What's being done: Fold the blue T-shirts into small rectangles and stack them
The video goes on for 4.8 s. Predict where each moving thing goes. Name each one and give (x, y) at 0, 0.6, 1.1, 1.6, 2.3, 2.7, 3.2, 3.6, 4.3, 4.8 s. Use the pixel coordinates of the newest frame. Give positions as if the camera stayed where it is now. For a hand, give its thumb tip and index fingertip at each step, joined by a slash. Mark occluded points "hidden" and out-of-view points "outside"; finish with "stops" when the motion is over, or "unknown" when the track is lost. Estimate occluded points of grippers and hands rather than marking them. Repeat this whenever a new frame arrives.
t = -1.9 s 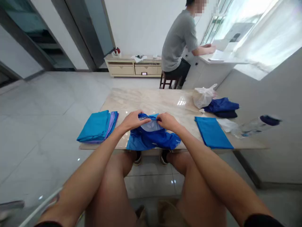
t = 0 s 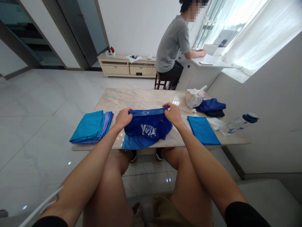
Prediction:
blue Yantai Marathon T-shirt: (147, 129) (147, 127) (146, 126) (157, 100) (166, 120) (164, 138) (159, 145) (149, 128) (148, 135) (148, 136)
right hand: (167, 111)/(163, 107) (168, 109)/(162, 104) (163, 107)/(162, 113) (221, 58)/(229, 59) (256, 57)/(242, 65) (230, 93)/(224, 95) (213, 127)/(206, 124) (183, 108)/(182, 109) (168, 129)/(170, 123) (178, 121)/(178, 121)

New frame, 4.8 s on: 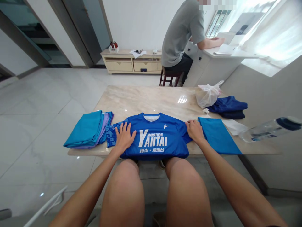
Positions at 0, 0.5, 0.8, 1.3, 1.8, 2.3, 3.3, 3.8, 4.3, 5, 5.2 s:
blue Yantai Marathon T-shirt: (152, 139) (152, 139) (152, 138) (151, 138) (152, 138) (153, 139) (155, 129) (155, 128) (152, 123) (151, 125) (151, 125)
left hand: (135, 130)/(130, 123) (137, 128)/(136, 121) (136, 128)/(136, 121) (136, 128)/(135, 121) (136, 128)/(136, 121) (134, 126)/(132, 119) (138, 105)/(135, 101) (138, 100)/(135, 96) (142, 111)/(141, 105) (134, 138)/(131, 129) (134, 141)/(130, 132)
right hand: (186, 123)/(187, 123) (186, 128)/(188, 128) (185, 122)/(190, 123) (190, 131)/(193, 130) (186, 124)/(185, 121) (166, 126)/(169, 119) (164, 105)/(167, 101) (163, 101)/(165, 96) (164, 110)/(163, 103) (172, 138)/(175, 128) (172, 141)/(177, 132)

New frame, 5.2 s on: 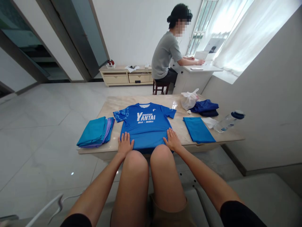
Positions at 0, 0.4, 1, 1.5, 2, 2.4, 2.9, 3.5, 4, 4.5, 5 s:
blue Yantai Marathon T-shirt: (146, 127) (147, 129) (147, 130) (147, 130) (147, 130) (147, 131) (149, 133) stops
left hand: (133, 141)/(129, 134) (132, 134)/(132, 129) (134, 133)/(132, 127) (134, 136)/(132, 130) (134, 135)/(133, 129) (136, 135)/(134, 129) (137, 139)/(135, 132) (137, 139)/(135, 132) (136, 139)/(135, 132) (136, 139)/(135, 132) (120, 126)/(118, 124)
right hand: (163, 138)/(167, 130) (164, 132)/(163, 129) (160, 133)/(161, 126) (160, 133)/(161, 126) (162, 134)/(161, 127) (163, 135)/(163, 128) (179, 120)/(182, 121) (176, 114)/(178, 113) (157, 109)/(159, 111) (154, 122)/(154, 117) (174, 124)/(174, 125)

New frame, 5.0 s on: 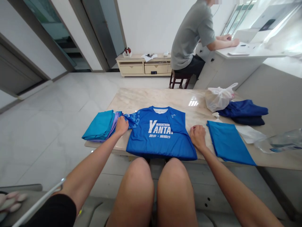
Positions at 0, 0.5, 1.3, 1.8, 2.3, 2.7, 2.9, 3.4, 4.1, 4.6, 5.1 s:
blue Yantai Marathon T-shirt: (159, 134) (160, 134) (161, 135) (163, 136) (163, 124) (162, 131) (163, 135) (162, 137) (161, 126) stops
right hand: (195, 127)/(194, 128) (192, 127)/(192, 129) (193, 122)/(193, 123) (177, 119)/(180, 114) (180, 87)/(185, 94) (190, 119)/(191, 120) (196, 153)/(191, 154) (181, 134)/(183, 127) (179, 120)/(180, 114) (183, 140)/(181, 139) (182, 135)/(180, 137)

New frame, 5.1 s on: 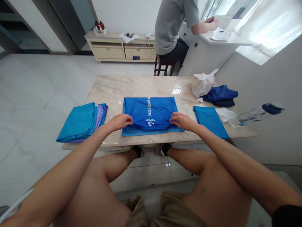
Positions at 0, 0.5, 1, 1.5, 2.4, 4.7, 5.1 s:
blue Yantai Marathon T-shirt: (151, 115) (150, 116) (151, 115) (151, 116) (150, 115) (151, 124) (153, 123)
left hand: (131, 124)/(131, 125) (136, 133)/(135, 130) (140, 130)/(139, 131) (130, 125)/(126, 125) (165, 120)/(162, 119) (159, 135)/(155, 130) (144, 125)/(143, 121)
right hand: (171, 123)/(169, 124) (176, 127)/(175, 127) (178, 126)/(176, 127) (176, 121)/(177, 122) (185, 122)/(186, 121) (162, 99)/(161, 102) (160, 92)/(160, 98)

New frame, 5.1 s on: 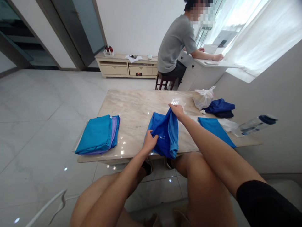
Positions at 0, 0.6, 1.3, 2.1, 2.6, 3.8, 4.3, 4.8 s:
blue Yantai Marathon T-shirt: (164, 134) (163, 134) (162, 134) (162, 134) (162, 135) (156, 132) stops
left hand: (156, 135)/(154, 132) (159, 139)/(157, 140) (165, 143)/(160, 141) (159, 143)/(161, 140) (151, 142)/(148, 143) (141, 139)/(138, 142) (142, 139)/(140, 141) (153, 148)/(151, 146)
right hand: (169, 105)/(169, 110) (163, 138)/(167, 137) (161, 123)/(162, 127) (163, 116)/(164, 116) (161, 115)/(161, 116) (162, 113)/(163, 113) (169, 117)/(168, 116) (164, 160)/(160, 148)

